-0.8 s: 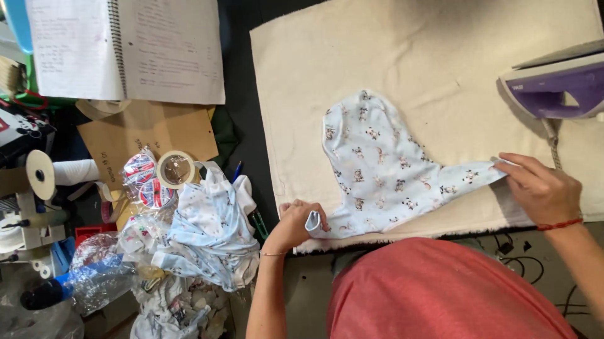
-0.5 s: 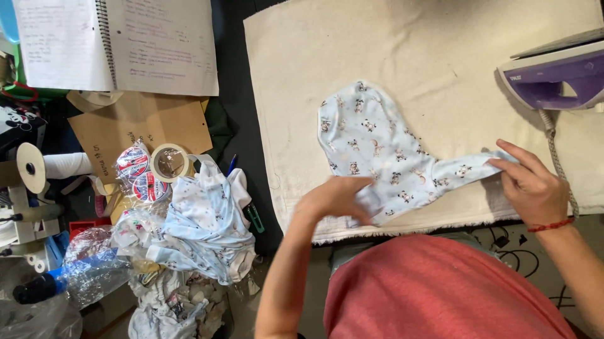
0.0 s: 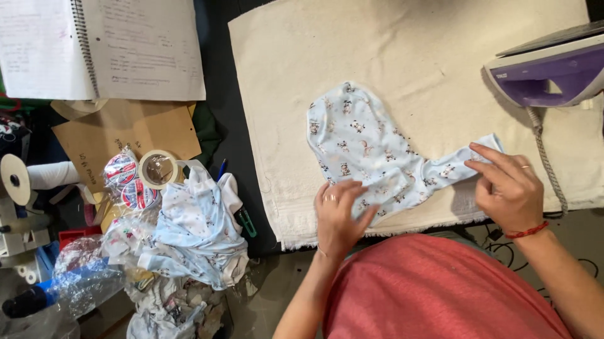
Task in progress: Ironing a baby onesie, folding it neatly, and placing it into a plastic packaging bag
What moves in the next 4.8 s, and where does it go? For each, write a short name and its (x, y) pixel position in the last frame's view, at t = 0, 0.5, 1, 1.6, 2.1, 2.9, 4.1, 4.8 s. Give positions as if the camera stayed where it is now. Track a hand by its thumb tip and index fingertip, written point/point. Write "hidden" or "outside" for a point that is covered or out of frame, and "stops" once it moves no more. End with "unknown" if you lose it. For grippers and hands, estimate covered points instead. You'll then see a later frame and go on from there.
left hand: (379, 204)/(365, 190) (356, 222)/(366, 197) (411, 228)/(407, 187) (371, 204)/(361, 187) (386, 208)/(395, 181) (333, 135)/(310, 130) (322, 198)/(346, 176) (338, 166)/(334, 170)
right hand: (493, 171)/(469, 160) (401, 186)/(402, 176) (474, 160)/(505, 144) (415, 195)/(410, 191) (394, 208)/(385, 200) (358, 121)/(366, 98) (420, 157)/(383, 154) (373, 166)/(368, 148)

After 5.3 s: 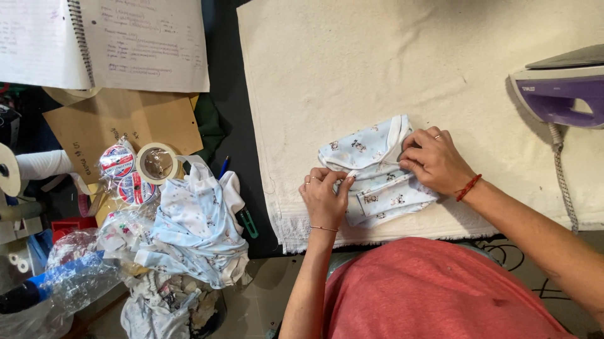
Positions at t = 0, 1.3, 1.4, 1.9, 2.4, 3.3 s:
light blue printed baby onesie: (376, 171) (371, 172) (371, 164) (369, 149) (380, 148) (374, 151)
left hand: (351, 179)/(346, 179) (352, 212)/(359, 210) (342, 196)/(348, 194) (330, 148)/(312, 138) (364, 162)/(343, 136) (371, 175)/(343, 146)
right hand: (398, 161)/(405, 161) (424, 201)/(414, 188) (424, 174)/(412, 171) (401, 123)/(411, 111) (426, 146)/(431, 148) (378, 160)/(379, 131)

